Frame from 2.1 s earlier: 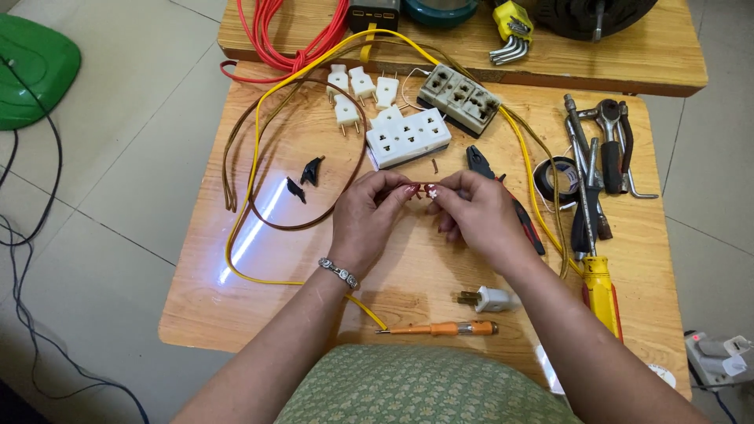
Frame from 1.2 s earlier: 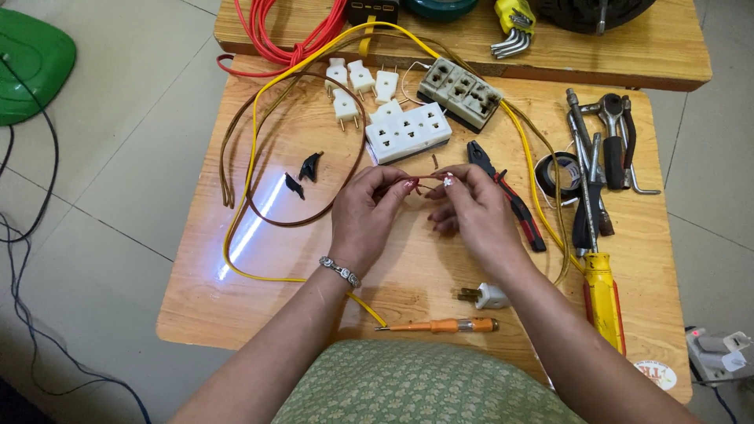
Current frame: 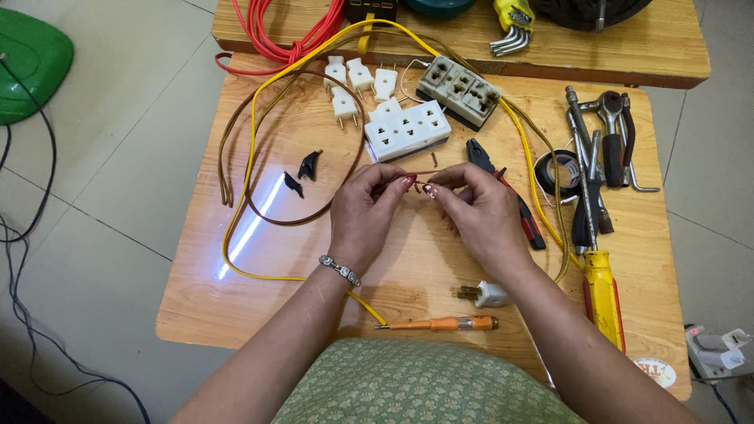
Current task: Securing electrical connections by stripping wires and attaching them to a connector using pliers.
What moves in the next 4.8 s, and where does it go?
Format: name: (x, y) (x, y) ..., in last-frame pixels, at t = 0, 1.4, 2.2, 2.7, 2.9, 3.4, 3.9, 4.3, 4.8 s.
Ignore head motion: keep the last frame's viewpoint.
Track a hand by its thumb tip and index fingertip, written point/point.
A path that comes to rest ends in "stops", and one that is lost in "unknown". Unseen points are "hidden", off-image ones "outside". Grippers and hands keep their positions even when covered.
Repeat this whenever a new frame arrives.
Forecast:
short brown wire piece: (413, 179) (408, 174) (415, 170) (418, 181) (416, 181) (422, 182) (418, 180) (424, 192) (418, 185)
left hand: (411, 182)/(408, 181) (404, 178)/(404, 175) (413, 172)/(416, 165) (415, 183)/(419, 177) (413, 180)/(417, 180) (421, 184)/(423, 179) (416, 181)/(425, 185) (417, 198)/(419, 191) (411, 189)/(413, 185)
right hand: (434, 195)/(435, 183) (433, 177)/(422, 191) (455, 155)/(453, 137) (441, 177)/(444, 172) (435, 183)/(437, 181) (441, 178)/(436, 184) (434, 176)/(435, 176) (441, 184)/(438, 199) (440, 180)/(439, 181)

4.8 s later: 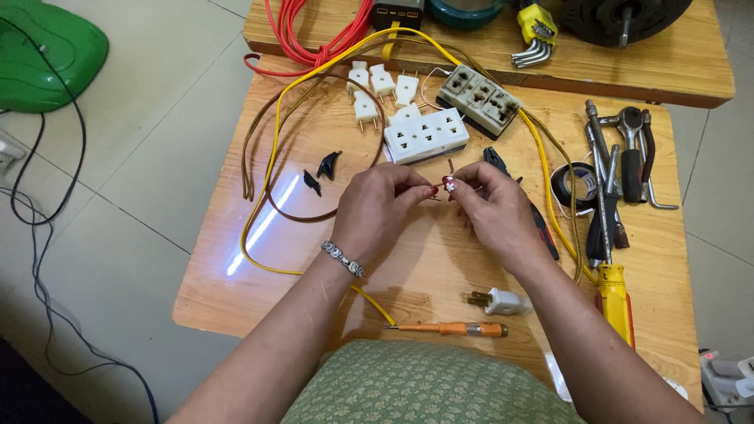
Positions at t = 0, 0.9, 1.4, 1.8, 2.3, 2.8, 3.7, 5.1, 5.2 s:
short brown wire piece: (432, 191) (421, 200) (425, 204) (417, 190) (417, 184) (424, 185) (432, 185) (437, 193) (438, 194)
left hand: (426, 194)/(427, 190) (431, 173)/(425, 174) (431, 185)/(430, 174) (418, 157)/(415, 156) (416, 146)/(416, 150) (424, 172)/(422, 161) (436, 166)/(431, 163) (434, 184)/(437, 179) (433, 185)/(437, 182)
right hand: (454, 187)/(453, 188) (447, 176)/(449, 174) (449, 173)/(456, 157) (416, 212)/(424, 195) (424, 204)/(422, 202) (428, 202)/(429, 197) (431, 198)/(434, 192) (447, 180)/(444, 175) (445, 181)/(443, 180)

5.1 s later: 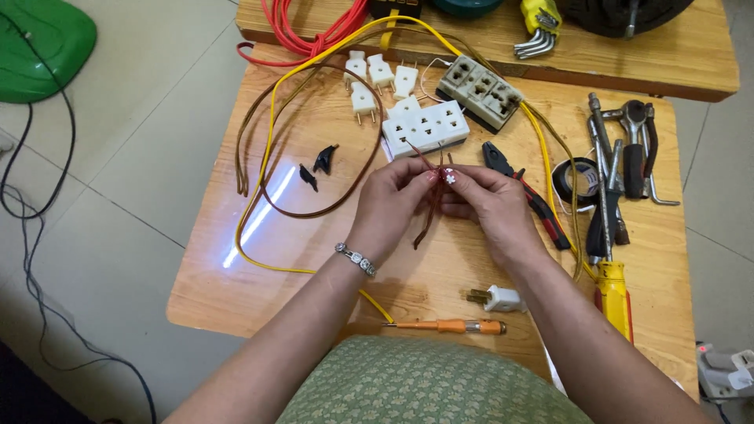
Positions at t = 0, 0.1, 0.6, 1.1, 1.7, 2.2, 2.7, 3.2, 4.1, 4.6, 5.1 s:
short brown wire piece: (437, 186) (439, 187) (443, 187) (433, 178) (418, 173) (440, 181) (448, 180) stops
left hand: (435, 177)/(438, 173) (434, 178)/(438, 175) (446, 188)/(441, 179) (426, 174)/(422, 168) (397, 161)/(393, 160) (438, 186)/(433, 179) (448, 201)/(438, 186) (425, 191)/(430, 192) (430, 197)/(420, 197) (435, 198)/(430, 193) (437, 207)/(435, 199)
right hand: (448, 173)/(445, 169) (446, 175)/(444, 173) (449, 171)/(447, 166) (457, 174)/(455, 169) (466, 177)/(465, 174) (468, 170)/(464, 158) (460, 170)/(457, 165) (476, 160)/(471, 158) (465, 171)/(473, 165) (461, 171)/(471, 164) (452, 173)/(463, 167)

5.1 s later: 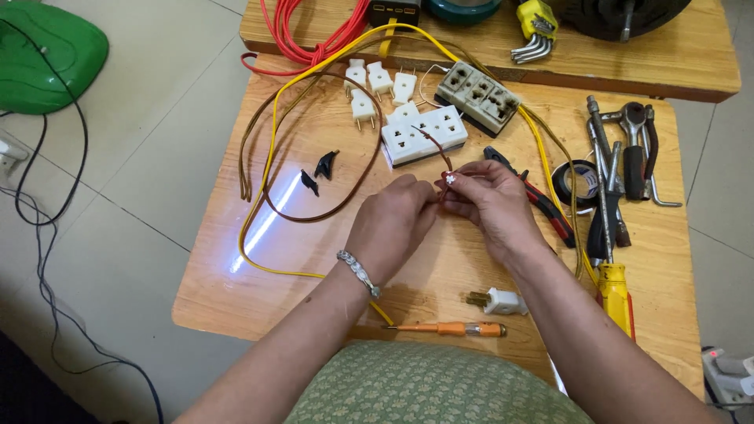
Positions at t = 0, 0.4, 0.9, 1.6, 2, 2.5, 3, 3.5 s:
left hand: (435, 210)/(433, 203) (443, 206)/(436, 198) (437, 212)/(434, 203) (438, 200)/(434, 193) (438, 198)/(440, 188) (440, 200)/(439, 194) stops
right hand: (449, 176)/(460, 170) (444, 174)/(448, 169) (439, 177)/(443, 180) (442, 171)/(446, 181) (440, 173)/(445, 170) (441, 175)/(447, 172) (444, 177)/(446, 169) (455, 178)/(452, 174)

